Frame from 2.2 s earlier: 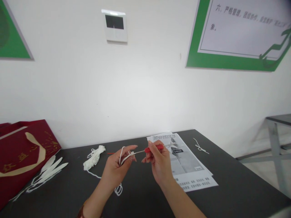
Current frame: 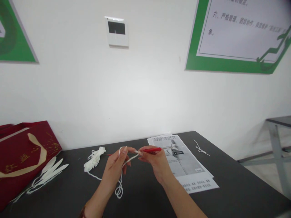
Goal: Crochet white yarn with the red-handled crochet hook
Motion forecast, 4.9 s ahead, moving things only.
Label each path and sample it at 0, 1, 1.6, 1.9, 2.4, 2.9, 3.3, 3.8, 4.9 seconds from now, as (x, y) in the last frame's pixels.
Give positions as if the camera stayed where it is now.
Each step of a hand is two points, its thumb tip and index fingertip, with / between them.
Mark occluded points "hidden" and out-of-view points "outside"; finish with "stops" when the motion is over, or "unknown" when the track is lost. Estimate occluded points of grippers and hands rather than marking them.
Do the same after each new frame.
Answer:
red-handled crochet hook: (151, 150) (152, 153) (151, 153) (152, 151) (154, 152) (154, 153) (154, 155) (159, 156) (153, 154)
white yarn strand: (133, 156) (138, 166) (137, 164) (138, 160) (135, 156) (134, 157) (134, 156) (136, 151) (146, 164)
left hand: (128, 148)/(134, 149) (121, 146)/(131, 147) (130, 151)/(118, 173) (138, 155)/(141, 145) (138, 156)/(136, 141) (137, 157)/(135, 140) (138, 154)/(135, 139) (141, 152)/(131, 136) (133, 148)/(136, 147)
right hand: (139, 152)/(140, 150) (141, 162)/(142, 160) (141, 164)/(141, 161) (140, 159)/(141, 157) (142, 151)/(139, 154) (141, 152)/(141, 153) (142, 153)/(141, 156) (147, 149)/(145, 152) (151, 141)/(151, 153)

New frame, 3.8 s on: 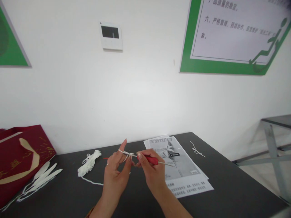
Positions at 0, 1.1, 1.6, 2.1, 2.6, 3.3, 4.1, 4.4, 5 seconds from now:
red-handled crochet hook: (151, 160) (146, 157) (146, 158) (146, 158) (147, 156) (149, 154) (135, 169) (134, 173) (136, 170)
white yarn strand: (129, 155) (138, 168) (138, 164) (140, 168) (138, 164) (130, 156) (121, 158) (120, 157) (118, 157)
left hand: (134, 155)/(125, 139) (127, 151)/(130, 150) (104, 149)/(109, 143) (135, 165)/(122, 177) (143, 172)/(139, 150) (136, 155)/(125, 138) (124, 155)/(111, 141) (124, 154)/(109, 139) (123, 153)/(110, 136)
right hand: (139, 153)/(138, 155) (144, 145)/(144, 156) (144, 144)/(144, 155) (143, 146)/(145, 157) (146, 143)/(145, 155) (146, 145)/(142, 154) (132, 169)/(123, 165) (130, 173)/(122, 167) (131, 170)/(127, 166)

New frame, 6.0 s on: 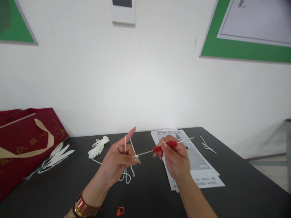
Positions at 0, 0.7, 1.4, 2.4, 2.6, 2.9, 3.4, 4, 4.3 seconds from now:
red-handled crochet hook: (164, 147) (154, 144) (151, 146) (150, 148) (142, 162) (147, 152) (153, 145) (157, 148) (157, 150)
white yarn strand: (135, 156) (135, 150) (134, 147) (134, 148) (132, 150) (130, 148) (127, 146) (126, 149) (126, 151)
left hand: (138, 158)/(134, 129) (140, 151)/(130, 127) (137, 146)/(133, 128) (138, 147)/(125, 129) (136, 148)/(132, 132) (133, 150)/(132, 131) (130, 149)/(126, 128) (129, 151)/(126, 128) (129, 153)/(128, 129)
right hand: (161, 142)/(159, 148) (153, 138)/(151, 142) (151, 139)/(150, 144) (146, 146)/(143, 145) (140, 167)/(132, 158) (144, 152)/(140, 150) (151, 145)/(149, 144) (154, 147)/(151, 147) (155, 152)/(152, 152)

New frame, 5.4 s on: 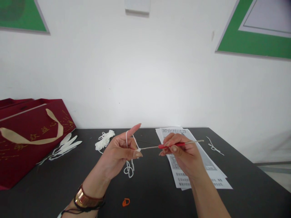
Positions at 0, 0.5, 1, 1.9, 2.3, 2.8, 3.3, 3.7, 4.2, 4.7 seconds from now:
red-handled crochet hook: (172, 145) (171, 142) (163, 140) (160, 141) (155, 150) (166, 141) (170, 141) (173, 145) (173, 143) (173, 146)
white yarn strand: (138, 150) (140, 149) (143, 144) (142, 141) (141, 142) (138, 141) (138, 143) (138, 147) (139, 147) (138, 149)
left hand: (141, 153)/(140, 126) (145, 151)/(142, 127) (148, 146)/(143, 129) (148, 141)/(133, 124) (145, 144)/(143, 130) (142, 143)/(137, 122) (140, 145)/(137, 122) (141, 150)/(138, 123) (143, 151)/(139, 124) (141, 154)/(140, 126)
right hand: (171, 146)/(169, 146) (171, 137)/(168, 141) (164, 134)/(161, 137) (159, 138)/(156, 138) (153, 151)/(148, 145) (166, 140)/(162, 139) (170, 140)/(167, 140) (172, 145)/(170, 145) (171, 142)/(168, 142) (173, 147)/(171, 146)

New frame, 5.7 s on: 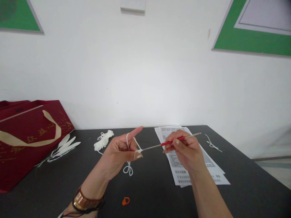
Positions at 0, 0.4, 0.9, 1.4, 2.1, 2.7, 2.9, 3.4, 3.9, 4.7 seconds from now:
red-handled crochet hook: (173, 141) (164, 137) (160, 137) (155, 141) (153, 141) (152, 140) (154, 140) (155, 140) (157, 141) (160, 147)
white yarn strand: (139, 151) (140, 146) (143, 143) (142, 144) (142, 145) (142, 144) (144, 143) (143, 144) (143, 145) (144, 151)
left hand: (142, 153)/(141, 129) (145, 148)/(142, 129) (148, 145)/(146, 129) (149, 146)/(145, 130) (147, 145)/(134, 121) (148, 143)/(136, 123) (149, 145)/(143, 125) (150, 144)/(143, 125) (150, 144)/(144, 127) (143, 149)/(142, 125)
right hand: (174, 139)/(171, 141) (166, 131)/(163, 135) (161, 133)/(159, 136) (156, 134)/(156, 139) (154, 135)/(153, 138) (154, 135)/(153, 139) (156, 134)/(154, 138) (147, 142)/(146, 141) (145, 147)/(146, 144) (150, 147)/(151, 150)

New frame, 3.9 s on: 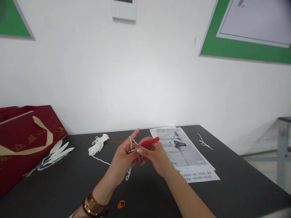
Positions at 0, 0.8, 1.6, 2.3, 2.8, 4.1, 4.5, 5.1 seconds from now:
red-handled crochet hook: (150, 142) (152, 148) (152, 155) (153, 150) (153, 149) (155, 152) (152, 159) (154, 156)
white yarn strand: (136, 148) (136, 153) (134, 154) (128, 150) (126, 148) (135, 149) stops
left hand: (143, 146)/(138, 129) (135, 151)/(135, 127) (133, 155)/(137, 131) (126, 151)/(134, 131) (126, 150)/(133, 131) (135, 151)/(137, 130) (131, 146)/(131, 127) (135, 149)/(135, 127)
right hand: (137, 149)/(139, 146) (142, 149)/(143, 152) (137, 154)/(138, 154) (142, 146)/(144, 149) (142, 145)/(144, 147) (141, 147)/(143, 146) (137, 154)/(140, 154) (139, 152)/(142, 152)

